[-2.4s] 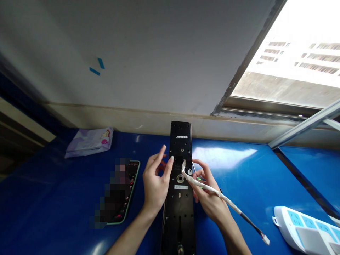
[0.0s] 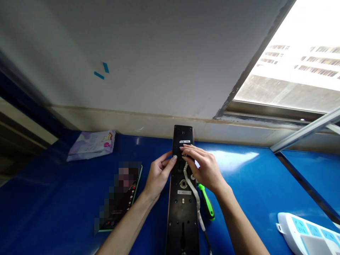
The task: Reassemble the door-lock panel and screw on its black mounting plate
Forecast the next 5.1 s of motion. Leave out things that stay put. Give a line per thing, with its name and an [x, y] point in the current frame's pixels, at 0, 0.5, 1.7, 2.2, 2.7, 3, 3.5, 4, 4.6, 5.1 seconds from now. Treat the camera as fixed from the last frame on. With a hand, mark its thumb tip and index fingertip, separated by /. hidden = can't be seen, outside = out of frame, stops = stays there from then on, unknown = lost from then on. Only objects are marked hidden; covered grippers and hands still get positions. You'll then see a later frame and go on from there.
left hand: [179, 157]/[177, 150] [180, 158]/[177, 151] [180, 156]/[180, 154] [181, 155]/[181, 155] [182, 156]/[182, 155] [180, 158]/[181, 154] [181, 159]/[182, 159] [182, 160]/[182, 159] [182, 157]/[183, 156] [181, 156]/[182, 155]
right hand: [186, 156]/[177, 155] [186, 156]/[180, 156] [181, 156]/[180, 156] [191, 151]/[194, 139] [190, 151]/[192, 140] [190, 152]/[192, 141] [190, 152]/[192, 141] [190, 152]/[193, 139] [192, 150]/[194, 140] [202, 167]/[206, 172]

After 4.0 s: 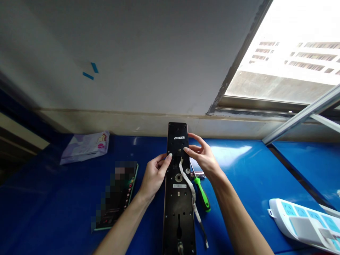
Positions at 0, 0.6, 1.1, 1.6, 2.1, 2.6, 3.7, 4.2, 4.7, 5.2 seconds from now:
green and black screwdriver: [199, 186] [199, 186] [199, 186] [200, 183] [219, 149] [227, 145] [260, 167] [262, 172] stops
left hand: [175, 155]/[176, 155] [176, 152]/[178, 152] [175, 152]/[177, 151] [172, 157]/[170, 146] [174, 164]/[175, 152] [178, 169]/[183, 165] [211, 177]/[218, 179] [214, 184]/[220, 188] [213, 182]/[218, 189] [217, 183]/[216, 189]
right hand: [184, 148]/[187, 135] [185, 146]/[188, 137] [196, 161]/[200, 166] [200, 183]/[204, 184] [214, 149]/[219, 149] [219, 141]/[234, 129] [247, 158]/[256, 150] [249, 163]/[256, 157] [251, 165]/[258, 159] [249, 166]/[256, 160]

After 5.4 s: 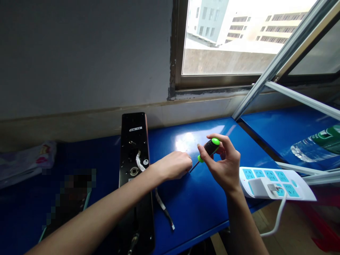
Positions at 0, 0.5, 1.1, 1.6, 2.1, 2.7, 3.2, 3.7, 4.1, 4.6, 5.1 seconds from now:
black door-lock panel with mounting plate: [135, 175] [135, 175] [135, 175] [135, 175] [135, 175] [135, 175] [135, 175] [139, 177] [141, 178] [140, 179] [141, 182]
green and black screwdriver: [206, 152] [213, 152] [215, 150] [182, 149] [148, 144] [116, 130] [105, 114] [92, 115] [68, 126] [70, 126] [57, 127]
small black screw: hidden [191, 170] [182, 167] [158, 170] [150, 168] [147, 161] [139, 153] [120, 150] [119, 149] [118, 151] [115, 154]
left hand: [183, 170]/[182, 176] [185, 172]/[187, 173] [177, 172]/[177, 173] [139, 183]/[142, 182] [117, 180]/[119, 180] [116, 168]/[118, 167] [114, 155]/[118, 154] [119, 159]/[120, 146] [120, 158]/[124, 147] [118, 160]/[121, 146] [119, 163]/[124, 146]
right hand: [200, 148]/[207, 140] [206, 146]/[215, 138] [204, 139]/[224, 128] [172, 131]/[198, 126] [135, 126]/[164, 119] [100, 115]/[124, 98] [107, 121]/[104, 70] [105, 125]/[76, 80] [89, 134]/[22, 92] [86, 125]/[49, 94] [78, 122]/[30, 93]

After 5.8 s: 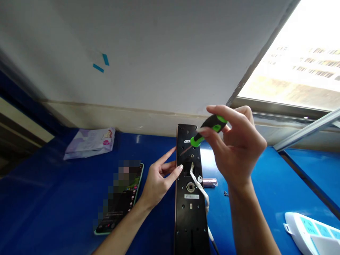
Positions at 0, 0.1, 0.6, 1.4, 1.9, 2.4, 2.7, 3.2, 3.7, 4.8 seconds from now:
green and black screwdriver: [203, 134] [202, 131] [199, 132] [199, 132] [200, 136] [218, 129] [262, 158] [261, 170] [258, 170] [263, 170]
left hand: [186, 165]/[176, 148] [186, 166]/[176, 148] [185, 165]/[176, 148] [185, 165]/[176, 148] [186, 165]/[177, 149] [186, 165]/[177, 148] [184, 164]/[185, 153] [222, 190]/[223, 194] [223, 197]/[225, 196] [225, 199]/[226, 194]
right hand: [205, 128]/[208, 107] [215, 125]/[207, 101] [207, 130]/[203, 102] [209, 130]/[204, 103] [197, 133]/[199, 111] [213, 132]/[229, 102] [251, 165]/[264, 141] [254, 169]/[261, 157] [254, 167]/[259, 155] [257, 167]/[266, 156]

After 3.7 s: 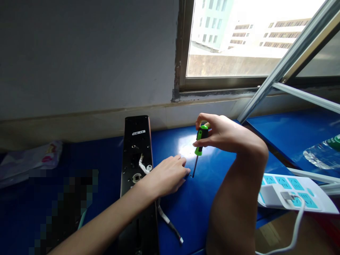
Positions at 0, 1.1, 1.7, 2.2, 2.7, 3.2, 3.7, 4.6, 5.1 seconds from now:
green and black screwdriver: [200, 147] [201, 146] [202, 145] [202, 146] [200, 145] [200, 145] [187, 130] [132, 122] [128, 123]
small black screw: hidden hidden hidden hidden hidden [188, 175] [161, 169] [128, 164] [123, 166]
left hand: [183, 180]/[186, 179] [184, 182]/[186, 177] [182, 176]/[181, 179] [182, 177]/[182, 176] [183, 179]/[184, 177] [183, 180]/[184, 177] [169, 175]/[170, 160] [125, 169]/[127, 165] [123, 168]/[121, 169]
right hand: [196, 144]/[199, 133] [196, 144]/[202, 131] [194, 143]/[205, 131] [196, 144]/[203, 132] [196, 143]/[201, 132] [195, 143]/[201, 131] [177, 129]/[191, 106] [123, 110]/[137, 98] [120, 116]/[133, 99]

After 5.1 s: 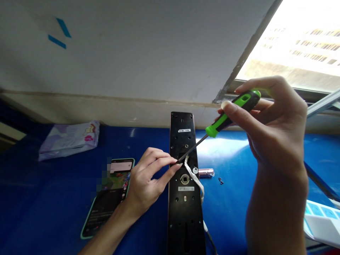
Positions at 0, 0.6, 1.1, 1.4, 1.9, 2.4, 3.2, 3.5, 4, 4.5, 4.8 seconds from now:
green and black screwdriver: [221, 123] [227, 123] [223, 125] [225, 126] [219, 131] [249, 126] [242, 123] [234, 124] [236, 120] [235, 119] [238, 123]
small black screw: [177, 162] [179, 161] [180, 161] [181, 162] [179, 163] [197, 166] [206, 155] [203, 154] [201, 153] stops
left hand: [176, 163]/[177, 165] [176, 164]/[178, 162] [177, 166]/[182, 164] [178, 167]/[183, 164] [179, 167]/[181, 156] [160, 150]/[151, 132] [178, 163]/[176, 142] [175, 161]/[174, 141] [176, 161]/[171, 141] [176, 163]/[173, 143] [176, 162]/[174, 145]
right hand: [216, 114]/[237, 98] [226, 108]/[246, 96] [217, 116]/[236, 98] [215, 121]/[236, 100] [200, 124]/[226, 108] [234, 113]/[264, 98] [226, 123]/[238, 101] [211, 124]/[224, 94] [241, 109]/[247, 82] [252, 108]/[252, 76] [241, 114]/[251, 86]

